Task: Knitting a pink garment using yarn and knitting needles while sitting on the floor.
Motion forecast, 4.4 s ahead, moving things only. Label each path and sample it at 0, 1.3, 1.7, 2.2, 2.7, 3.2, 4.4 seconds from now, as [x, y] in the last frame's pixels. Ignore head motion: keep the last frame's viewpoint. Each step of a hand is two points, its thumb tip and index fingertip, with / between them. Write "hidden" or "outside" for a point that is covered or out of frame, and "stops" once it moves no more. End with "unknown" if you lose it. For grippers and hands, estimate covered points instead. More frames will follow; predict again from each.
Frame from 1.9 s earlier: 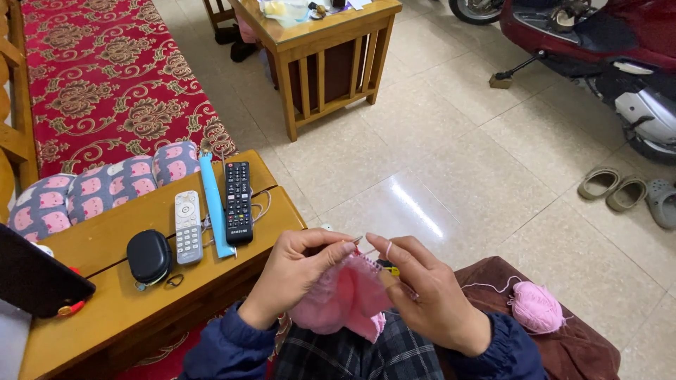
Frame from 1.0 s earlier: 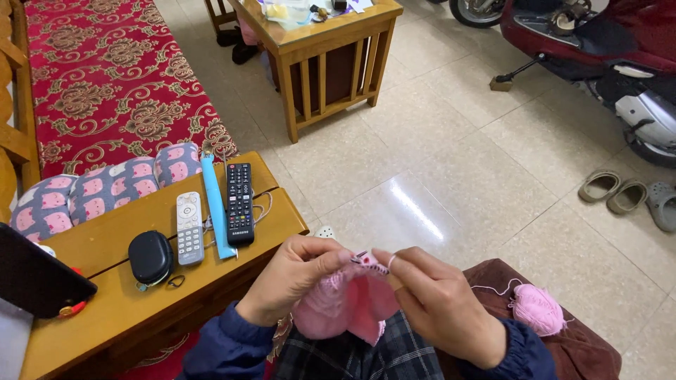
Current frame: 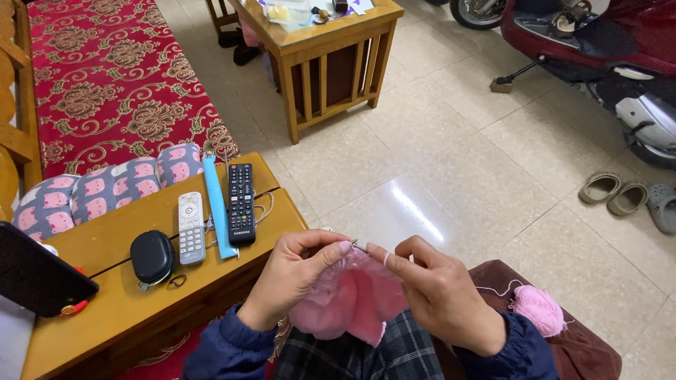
metal knitting needle: [363, 250] [372, 258] [366, 235] [368, 255] [374, 256] [360, 239] [362, 241]
left hand: [347, 248]/[354, 244] [350, 252]/[360, 249] [361, 258]/[370, 253] [350, 246]/[358, 248] [349, 244]/[361, 250] [342, 240]/[352, 236] [342, 243]/[353, 240]
right hand: [408, 268]/[371, 246] [400, 270]/[374, 247] [394, 261]/[372, 229] [395, 268]/[364, 243] [394, 265]/[371, 242] stops

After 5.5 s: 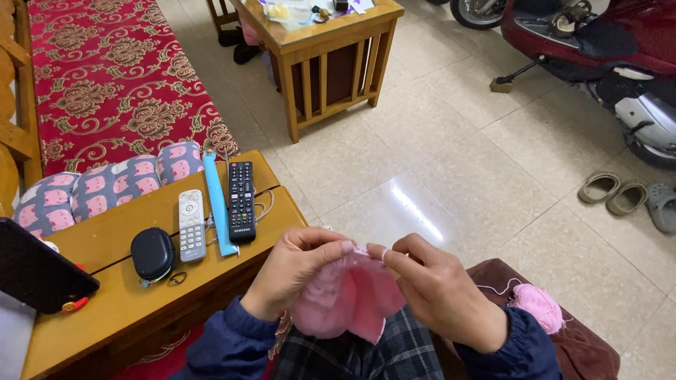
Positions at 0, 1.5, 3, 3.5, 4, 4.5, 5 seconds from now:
pink knitted garment: [346, 294] [359, 292] [352, 300] [361, 311] [355, 293] [352, 294] [364, 312]
metal knitting needle: [353, 247] [360, 242] [366, 245] [387, 269] [358, 235] [356, 233] [384, 263]
metal knitting needle: [367, 253] [377, 229] [363, 243] [390, 260] [371, 248] [366, 247] [388, 253]
left hand: [349, 248]/[354, 245] [356, 256]/[364, 240] [357, 244]/[361, 238] [380, 275]/[387, 272] [352, 242]/[360, 239] [347, 243]/[358, 234] [377, 271]/[384, 265]
right hand: [393, 265]/[371, 248] [400, 261]/[382, 222] [370, 269]/[370, 221] [377, 291]/[362, 234] [401, 263]/[373, 237] [403, 266]/[373, 242] [382, 284]/[370, 225]

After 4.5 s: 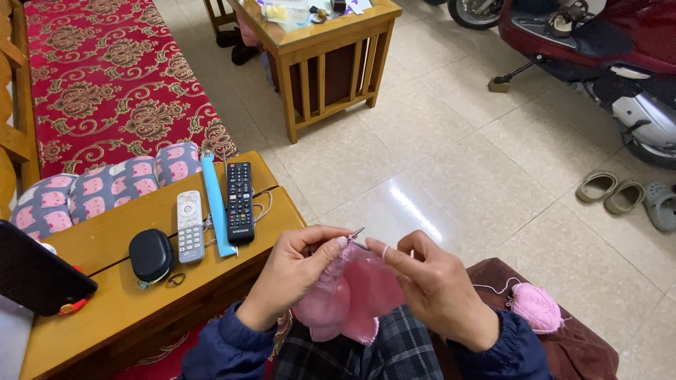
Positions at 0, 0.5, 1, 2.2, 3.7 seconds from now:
pink knitted garment: [351, 293] [362, 312] [351, 295] stops
metal knitting needle: [355, 233] [383, 262] [362, 240] [356, 245] [358, 243]
metal knitting needle: [364, 247] [387, 253] [372, 248] [370, 256] [370, 258]
left hand: [346, 242]/[356, 234] [375, 271]/[383, 264] [356, 247]/[367, 246] [353, 249]/[358, 241] [350, 249]/[357, 249]
right hand: [402, 265]/[371, 241] [380, 284]/[368, 224] [403, 258]/[377, 229] [397, 276]/[369, 246] [399, 273]/[371, 251]

